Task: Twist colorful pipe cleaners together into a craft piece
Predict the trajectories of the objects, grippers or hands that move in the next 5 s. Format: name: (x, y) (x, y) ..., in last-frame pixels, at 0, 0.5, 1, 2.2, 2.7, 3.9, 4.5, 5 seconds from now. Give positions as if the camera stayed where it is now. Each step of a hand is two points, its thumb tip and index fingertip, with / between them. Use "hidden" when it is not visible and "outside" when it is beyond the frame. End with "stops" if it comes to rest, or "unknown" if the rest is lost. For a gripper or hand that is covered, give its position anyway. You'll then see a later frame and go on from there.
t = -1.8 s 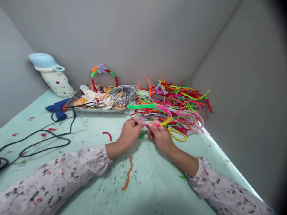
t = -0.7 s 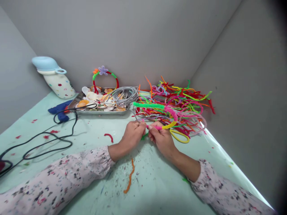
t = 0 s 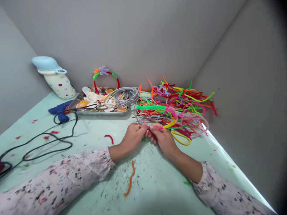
headband wrapped in green, pink and yellow pipe cleaners: (176, 119) (182, 115) (179, 114) (182, 117) (179, 118) (176, 116) stops
left hand: (148, 125)/(146, 137) (149, 122)/(146, 133) (148, 124)/(151, 126) (148, 125)/(151, 126) (148, 125)/(151, 129) (147, 125)/(147, 131) (146, 127)/(146, 134) (148, 127)/(147, 134)

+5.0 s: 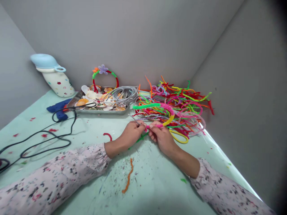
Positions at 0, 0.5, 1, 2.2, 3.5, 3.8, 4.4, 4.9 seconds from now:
left hand: (147, 125)/(145, 132) (147, 126)/(145, 132) (146, 128)/(143, 133) (147, 127)/(149, 124) (150, 126)/(149, 126) (151, 126)/(148, 126) (150, 126)/(146, 126) (146, 126)/(144, 131)

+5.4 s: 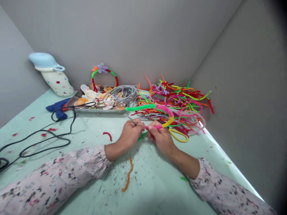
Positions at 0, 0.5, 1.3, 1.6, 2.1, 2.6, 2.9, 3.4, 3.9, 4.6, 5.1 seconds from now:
left hand: (144, 125)/(139, 130) (147, 121)/(143, 129) (146, 122)/(141, 129) (145, 120)/(145, 123) (147, 123)/(147, 124) (146, 122)/(147, 125) (146, 122)/(146, 125) (146, 122)/(144, 127) (145, 123)/(143, 129) stops
right hand: (149, 126)/(149, 134) (151, 123)/(151, 131) (150, 124)/(151, 132) (151, 124)/(152, 129) (151, 124)/(152, 128) (150, 124)/(152, 129) (150, 124)/(152, 129) (150, 124)/(151, 129) (150, 125)/(151, 129) (149, 125)/(150, 130) (150, 125)/(150, 132)

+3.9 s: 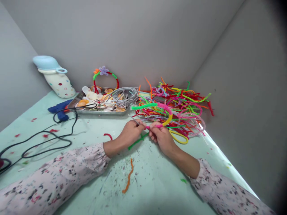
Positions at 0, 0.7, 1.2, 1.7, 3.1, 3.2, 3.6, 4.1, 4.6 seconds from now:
headband wrapped in green, pink and yellow pipe cleaners: (170, 115) (171, 116) (171, 117) (171, 118) (171, 120) (170, 119) (168, 110) (165, 112) (162, 101)
left hand: (145, 125)/(143, 130) (146, 126)/(142, 130) (146, 126)/(142, 130) (147, 127)/(141, 130) (146, 126)/(142, 130) (146, 127)/(142, 130) (147, 121)/(143, 129) (144, 127)/(141, 131) (154, 130)/(150, 132)
right hand: (150, 126)/(151, 131) (150, 126)/(151, 132) (150, 126)/(150, 133) (150, 126)/(151, 133) (150, 126)/(150, 134) (150, 127)/(150, 133) (151, 125)/(152, 131) (149, 126)/(150, 133) (156, 119)/(154, 124)

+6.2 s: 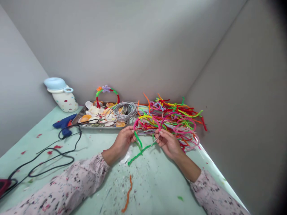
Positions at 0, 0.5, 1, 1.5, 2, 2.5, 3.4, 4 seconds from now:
headband wrapped in green, pink and yellow pipe cleaners: (144, 116) (145, 117) (143, 117) (127, 134) (126, 133) (127, 133) (142, 116) (143, 118)
left hand: (137, 131)/(137, 130) (136, 132)/(136, 130) (132, 127)/(135, 128) (147, 138)/(145, 140) (145, 137)/(143, 138) (146, 140)/(145, 143) (132, 126)/(137, 130) (136, 129)/(138, 130)
right hand: (159, 132)/(156, 132) (161, 131)/(158, 134) (157, 134)/(154, 129) (149, 145)/(144, 133) (145, 146)/(143, 145) (145, 146)/(143, 147) (155, 136)/(155, 136) (158, 134)/(157, 136)

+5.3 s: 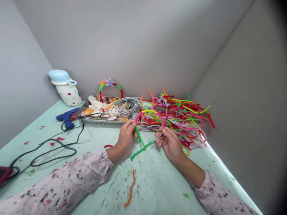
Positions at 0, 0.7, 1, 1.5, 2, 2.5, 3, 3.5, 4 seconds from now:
headband wrapped in green, pink and yellow pipe cleaners: (148, 110) (147, 111) (167, 117) (156, 124) (145, 130) (147, 131) (153, 131) (136, 123) (135, 122)
left hand: (138, 123)/(138, 124) (136, 122)/(138, 124) (144, 127)/(145, 125) (153, 138)/(152, 137) (153, 135)/(149, 140) (152, 137)/(148, 141) (152, 138)/(149, 142) (151, 133)/(147, 138) (152, 135)/(148, 137)
right hand: (162, 130)/(160, 131) (161, 130)/(159, 131) (159, 132)/(156, 133) (150, 138)/(150, 144) (149, 140)/(148, 143) (150, 140)/(149, 145) (151, 141)/(150, 148) (150, 141)/(147, 146) (149, 140)/(147, 145)

